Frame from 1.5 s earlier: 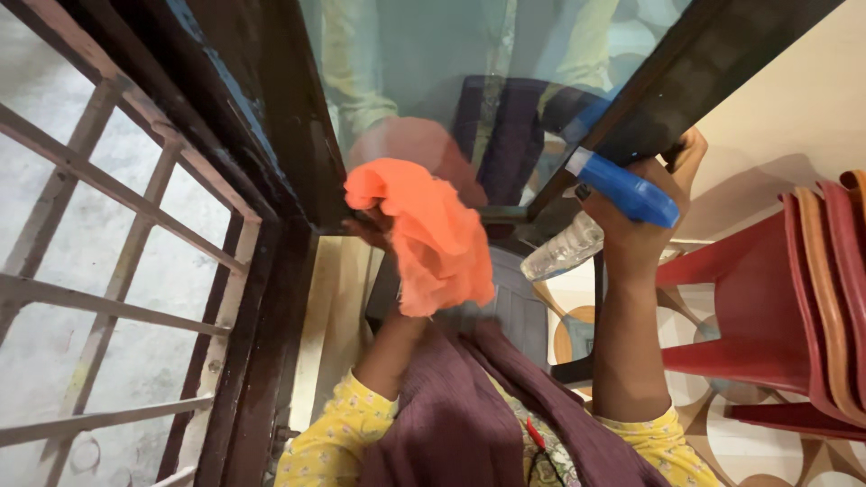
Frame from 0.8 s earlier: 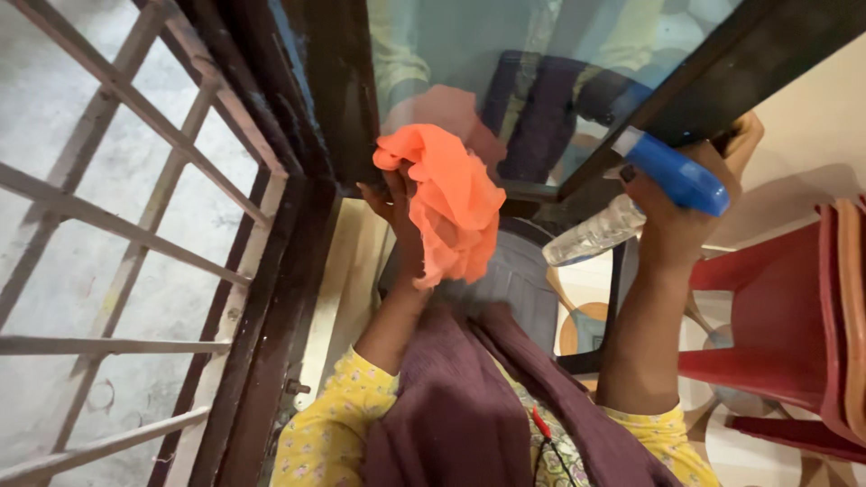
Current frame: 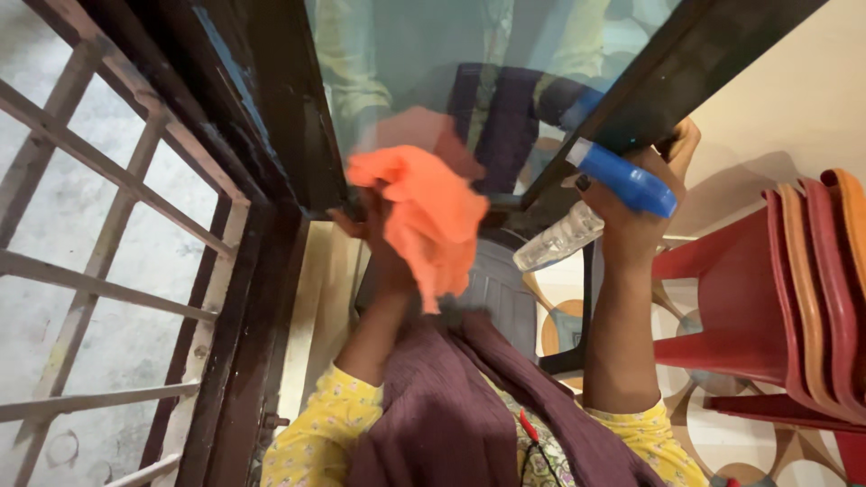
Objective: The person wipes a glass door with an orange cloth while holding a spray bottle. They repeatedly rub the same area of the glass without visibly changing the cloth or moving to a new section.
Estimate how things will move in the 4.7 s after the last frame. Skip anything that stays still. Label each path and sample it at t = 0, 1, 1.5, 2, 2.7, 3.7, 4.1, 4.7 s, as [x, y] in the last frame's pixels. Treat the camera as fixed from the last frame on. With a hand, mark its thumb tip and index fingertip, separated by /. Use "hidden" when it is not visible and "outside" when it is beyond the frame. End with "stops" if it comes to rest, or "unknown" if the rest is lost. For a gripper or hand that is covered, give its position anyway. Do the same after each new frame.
orange cloth: [426, 214] [412, 219] [511, 230] [427, 216] [421, 212] [424, 198] [526, 192] [463, 194]
left hand: [433, 207]/[405, 177] [363, 208]/[378, 182] [497, 243]/[491, 207] [449, 215]/[434, 175] [427, 212]/[415, 165] [439, 191]/[449, 151] [472, 194]/[501, 160] [463, 191]/[474, 154]

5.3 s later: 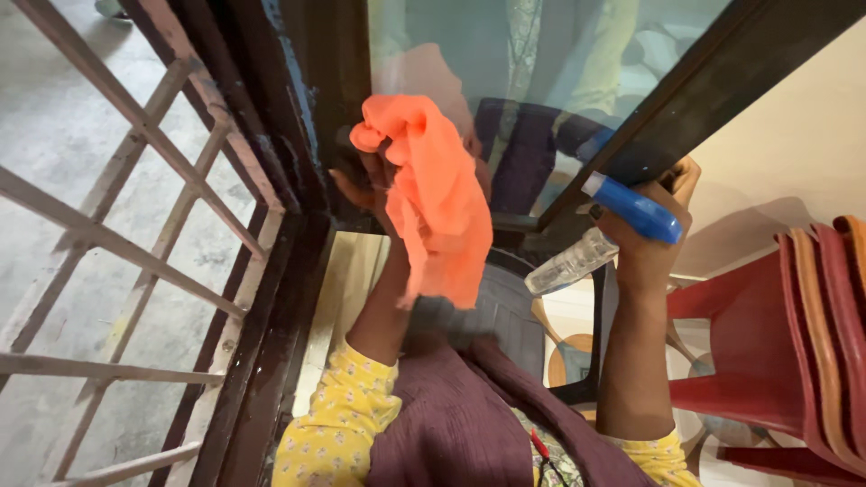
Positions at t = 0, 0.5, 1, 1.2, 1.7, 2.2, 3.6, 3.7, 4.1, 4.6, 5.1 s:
orange cloth: [433, 196] [569, 198] [427, 236] [430, 233] [539, 257] [422, 247] [489, 253] [518, 260] [459, 251] [394, 241] [379, 228]
clear spray bottle with blue head: [605, 238] [624, 241] [602, 239] [601, 238] [613, 231] [606, 237] [608, 235] [606, 236] stops
left hand: [426, 172]/[428, 141] [534, 192]/[555, 170] [406, 212]/[406, 180] [416, 207]/[413, 174] [531, 266]/[545, 241] [397, 216]/[389, 189] [492, 245]/[488, 222] [509, 252]/[507, 230] [453, 243]/[449, 223] [416, 224]/[408, 198] [397, 206]/[382, 176]
right hand: [606, 218]/[614, 210] [605, 196]/[622, 198] [600, 218]/[615, 211] [600, 215]/[612, 208] [606, 207]/[623, 208] [602, 212]/[621, 205] [605, 209]/[619, 207] [602, 211]/[621, 210] [599, 222]/[616, 213] [594, 217]/[612, 207] [601, 218]/[613, 206]

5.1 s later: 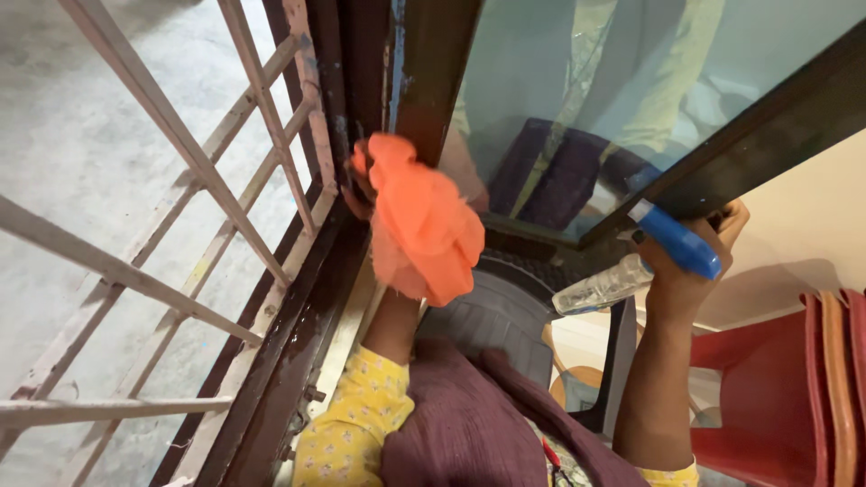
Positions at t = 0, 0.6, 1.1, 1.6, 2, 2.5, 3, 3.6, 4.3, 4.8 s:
orange cloth: [422, 222] [418, 176] [442, 203] [535, 160] [607, 242] [564, 260] [561, 281] [532, 248] [562, 264] [476, 256]
clear spray bottle with blue head: [641, 266] [643, 271] [639, 270] [639, 275] [652, 285] [650, 269] [648, 269] [652, 271] [649, 274] [641, 278]
left hand: [443, 204]/[434, 172] [442, 163]/[439, 122] [474, 176]/[486, 138] [549, 168]/[583, 131] [575, 222]/[616, 197] [513, 261]/[543, 238] [535, 269]/[559, 256] [506, 233]/[519, 201] [534, 250]/[559, 219] [449, 212]/[453, 202]
right hand: [644, 245]/[657, 235] [642, 242]/[658, 239] [644, 244]/[663, 246] [643, 246]/[659, 244] [661, 228]/[668, 220] [648, 241]/[663, 244] [649, 250]/[661, 238] [661, 249]/[669, 244] [650, 252]/[659, 246] [645, 248]/[653, 245]

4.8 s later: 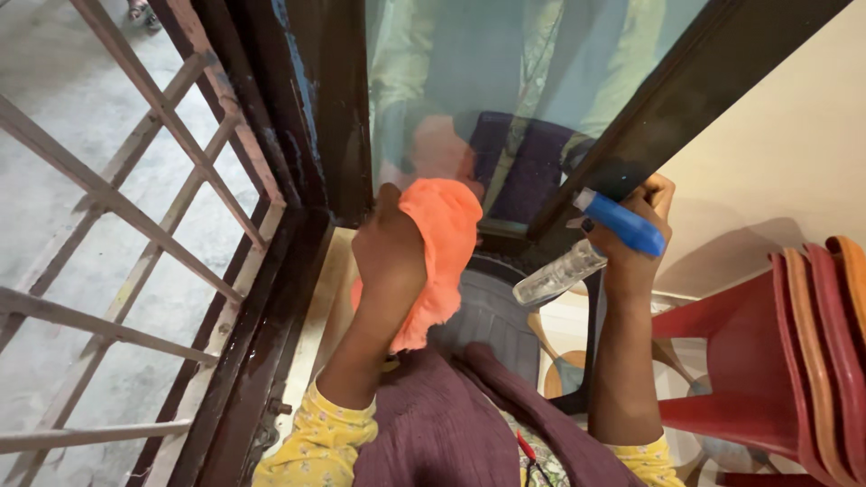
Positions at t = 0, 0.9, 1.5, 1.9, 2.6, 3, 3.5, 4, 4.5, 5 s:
orange cloth: [433, 250] [469, 181] [464, 177] [521, 216] [441, 182] [432, 191] [404, 173] [456, 183] [432, 193] [439, 174]
left hand: [401, 210]/[404, 199] [494, 231]/[484, 192] [493, 195]/[470, 162] [518, 237]/[517, 208] [448, 184]/[432, 156] [433, 209]/[415, 176] [418, 185]/[388, 157] [517, 229]/[490, 154] [457, 214]/[468, 190] [478, 196]/[466, 165]

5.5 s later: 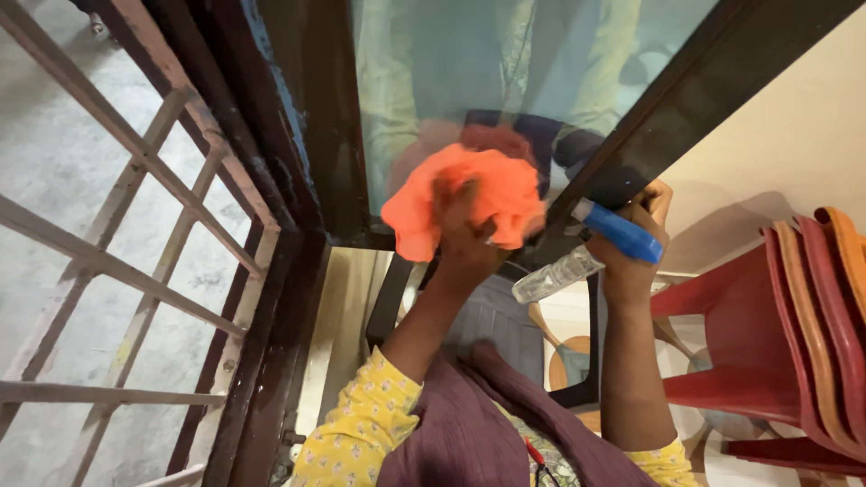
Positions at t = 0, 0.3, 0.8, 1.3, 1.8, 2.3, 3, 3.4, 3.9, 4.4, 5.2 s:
orange cloth: [467, 196] [427, 210] [471, 203] [463, 202] [457, 191] [471, 193] [524, 197] [406, 205] [498, 233] [415, 216] [432, 226]
left hand: [509, 217]/[499, 206] [462, 224]/[456, 197] [499, 234]/[501, 228] [493, 211]/[497, 194] [501, 212]/[465, 176] [517, 223]/[522, 181] [556, 220]/[571, 189] [440, 208]/[438, 187] [523, 251]/[536, 225] [446, 224]/[445, 202] [460, 233]/[463, 207]

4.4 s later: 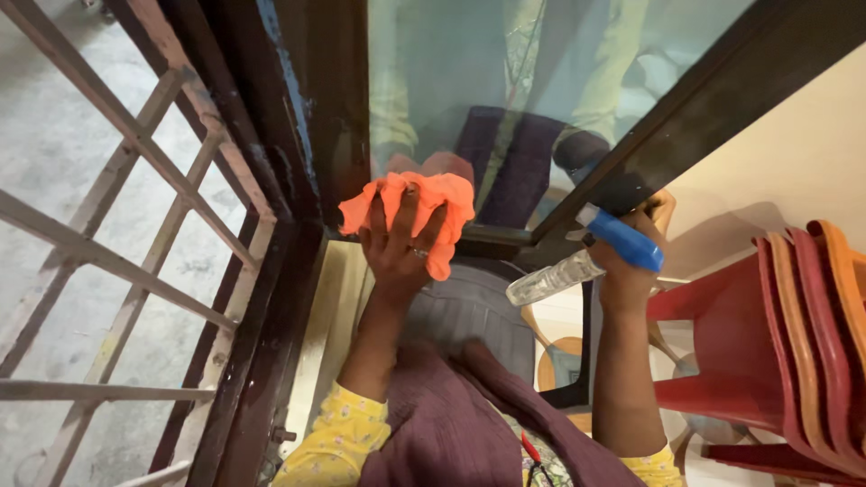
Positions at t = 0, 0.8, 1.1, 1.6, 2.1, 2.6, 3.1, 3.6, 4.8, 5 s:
orange cloth: [413, 214] [430, 225] [425, 226] [506, 233] [388, 232] [413, 241] [491, 250] [378, 254] [422, 128] [413, 217]
clear spray bottle with blue head: [590, 262] [594, 262] [594, 260] [591, 236] [586, 240] [576, 249] [583, 255] [583, 261] [571, 268] [569, 270]
left hand: [444, 223]/[444, 201] [458, 233]/[462, 207] [470, 225]/[471, 197] [518, 252]/[539, 230] [411, 236]/[411, 212] [440, 253]/[443, 233] [503, 269]/[517, 251] [411, 260]/[370, 238] [452, 149]/[439, 117] [439, 220]/[430, 199]
right hand: [598, 241]/[607, 239] [601, 248]/[607, 234] [601, 241]/[611, 228] [598, 220]/[606, 215] [594, 221]/[594, 209] [583, 232]/[585, 220] [581, 233]/[590, 223] [569, 232]/[585, 226] [570, 249]/[580, 237] [571, 247]/[582, 239]

